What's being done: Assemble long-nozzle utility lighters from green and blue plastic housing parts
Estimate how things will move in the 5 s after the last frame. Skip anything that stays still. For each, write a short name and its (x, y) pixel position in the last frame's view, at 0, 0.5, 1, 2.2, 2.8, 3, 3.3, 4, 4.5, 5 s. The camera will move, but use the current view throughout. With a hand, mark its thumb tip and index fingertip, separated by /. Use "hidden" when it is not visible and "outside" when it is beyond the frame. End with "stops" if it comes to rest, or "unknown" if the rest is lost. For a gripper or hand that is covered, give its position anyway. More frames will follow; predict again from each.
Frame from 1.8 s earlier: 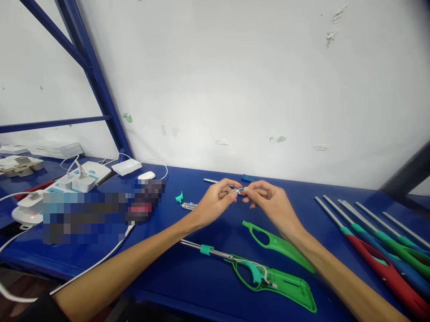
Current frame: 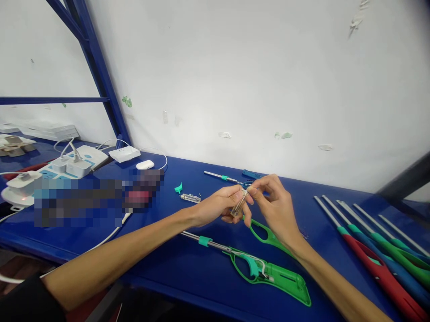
clear plastic fuel tank: (239, 203) (238, 206) (237, 204) (238, 205) (235, 198) (241, 197) (241, 197) (244, 190) (318, 232) (300, 261)
left hand: (250, 190)/(249, 203) (252, 195)/(250, 210) (249, 193)/(245, 209) (252, 193)/(243, 210) (244, 184)/(243, 202) (248, 189)/(246, 205) (249, 190)/(246, 205) (253, 202)/(243, 193) (260, 249)/(264, 245) (263, 282)/(267, 269)
right hand: (248, 187)/(251, 191) (250, 192)/(255, 199) (249, 193)/(253, 201) (254, 193)/(249, 200) (254, 188)/(247, 192) (250, 189)/(247, 197) (248, 190)/(249, 202) (243, 194)/(247, 201) (321, 226)/(320, 232) (305, 264)/(297, 262)

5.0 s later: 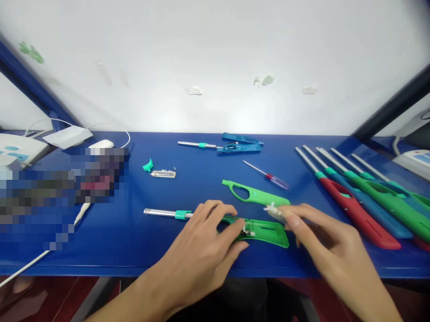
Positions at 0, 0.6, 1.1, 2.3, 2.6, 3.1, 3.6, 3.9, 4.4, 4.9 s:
clear plastic fuel tank: (279, 213) (267, 226) (263, 227) (273, 226) (273, 226) (274, 226) (275, 226) (273, 225) (272, 226) (259, 221)
green lighter body with metal nozzle: (250, 230) (249, 229) (248, 231) (249, 229) (252, 232) (265, 236) (267, 238) (258, 234) (253, 232) (245, 233)
left hand: (243, 241)/(248, 227) (241, 239)/(247, 228) (241, 239)/(247, 228) (233, 216)/(245, 218) (245, 214)/(240, 221) (248, 218)/(259, 232) (250, 219)/(261, 238) (239, 215)/(241, 232) (243, 219)/(241, 227) (236, 215)/(244, 211)
right hand: (284, 216)/(276, 215) (271, 223)/(268, 225) (269, 221)/(266, 226) (281, 216)/(275, 225) (282, 219)/(277, 228) (283, 221)/(278, 227) (283, 221)/(277, 225) (282, 221)/(277, 224) (282, 221)/(277, 224) (272, 216)/(267, 219)

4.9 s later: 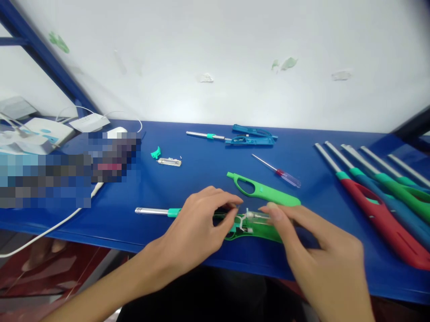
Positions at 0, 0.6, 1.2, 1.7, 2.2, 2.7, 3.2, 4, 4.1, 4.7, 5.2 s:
clear plastic fuel tank: (260, 216) (260, 214) (258, 214) (260, 215) (260, 216) (258, 216) (256, 216) (256, 216) (255, 217) (259, 222) (257, 225)
left hand: (236, 208)/(245, 205) (238, 213)/(247, 211) (238, 214)/(244, 216) (240, 214)/(245, 216) (239, 215)/(245, 217) (240, 214)/(247, 213) (239, 216)/(244, 217) (240, 216)/(243, 219) (240, 216)/(243, 219) (238, 228)/(244, 217) (237, 240)/(242, 224)
right hand: (275, 213)/(269, 216) (272, 209)/(265, 214) (272, 209)/(264, 211) (272, 210)/(265, 213) (271, 210)/(265, 212) (271, 215)/(264, 214) (273, 217)/(265, 213) (274, 216)/(264, 213) (272, 216)/(263, 214) (272, 214)/(265, 216) (268, 219)/(264, 215)

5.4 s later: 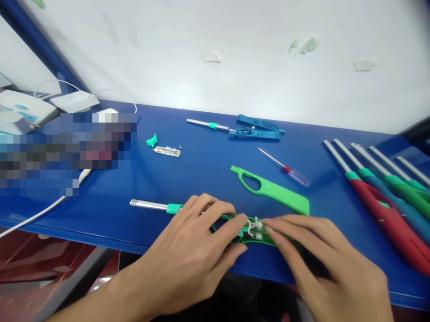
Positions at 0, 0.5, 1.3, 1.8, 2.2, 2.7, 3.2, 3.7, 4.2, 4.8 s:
clear plastic fuel tank: (262, 225) (263, 226) (266, 228) (266, 229) (266, 228) (272, 222) (272, 222) hidden hidden hidden
green lighter body with metal nozzle: (250, 231) (250, 232) (252, 232) (252, 231) (252, 231) (252, 225) (247, 221) (237, 225) stops
green housing cover half: (269, 189) (269, 189) (269, 189) (269, 189) (269, 189) (271, 188) (279, 191) (255, 216) (248, 220) (248, 219)
left hand: (240, 242)/(248, 225) (239, 241)/(249, 227) (242, 243)/(251, 227) (237, 242)/(251, 230) (228, 236)/(252, 230) (242, 237)/(250, 223) (232, 217)/(240, 190) (203, 202)/(218, 192) (202, 207)/(209, 207) (198, 205)/(207, 211)
right hand: (283, 235)/(267, 228) (283, 236)/(263, 226) (283, 229)/(273, 229) (279, 230)/(269, 226) (278, 228)/(269, 227) (284, 203)/(271, 195) (293, 201)/(285, 188) (289, 238)/(269, 225) (278, 239)/(257, 227) (270, 231)/(253, 216)

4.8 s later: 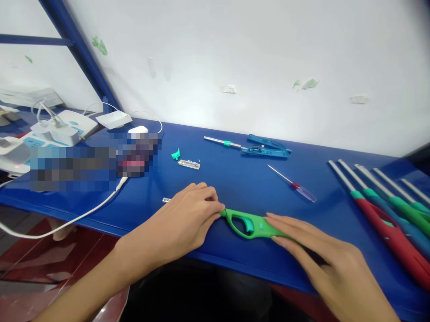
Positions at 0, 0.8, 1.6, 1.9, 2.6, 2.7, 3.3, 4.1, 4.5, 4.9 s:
left hand: (219, 211)/(225, 217) (210, 217)/(218, 213) (219, 215)/(240, 210) (230, 220)/(240, 209) (221, 216)/(243, 210) (221, 217)/(244, 211) (230, 215)/(248, 217) (232, 214)/(244, 218) (235, 227)/(245, 219) (227, 218)/(238, 216)
right hand: (282, 238)/(266, 224) (277, 239)/(264, 219) (276, 239)/(261, 215) (275, 236)/(264, 217) (276, 241)/(264, 218) (277, 242)/(264, 219) (279, 239)/(269, 224) (277, 238)/(268, 224) (279, 245)/(267, 223) (277, 237)/(267, 220)

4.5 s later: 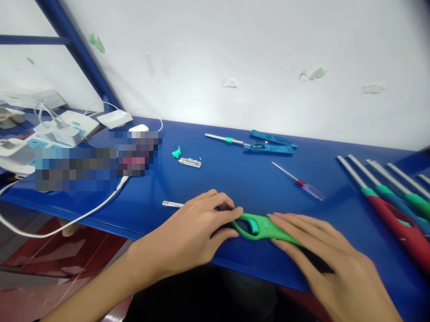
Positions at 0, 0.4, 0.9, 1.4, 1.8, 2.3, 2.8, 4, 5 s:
green lighter body with metal nozzle: (259, 232) (259, 226) (260, 227) (256, 230) (259, 228) (262, 231) (262, 228) (258, 224) (265, 223)
green housing cover half: (268, 227) (269, 223) (269, 225) (266, 228) (269, 227) (274, 230) (272, 225) (267, 222) (276, 221)
left hand: (237, 226)/(248, 217) (229, 217)/(240, 215) (236, 223)/(244, 207) (235, 218)/(237, 221) (237, 222)/(242, 201) (230, 210)/(240, 204) (242, 227)/(244, 213) (230, 206)/(246, 205) (237, 214)/(247, 192)
right hand: (283, 245)/(271, 222) (282, 237)/(271, 219) (284, 240)/(273, 224) (286, 247)/(275, 229) (294, 248)/(280, 233) (295, 241)/(280, 222) (297, 239)/(290, 226) (288, 245)/(277, 220) (316, 239)/(303, 225)

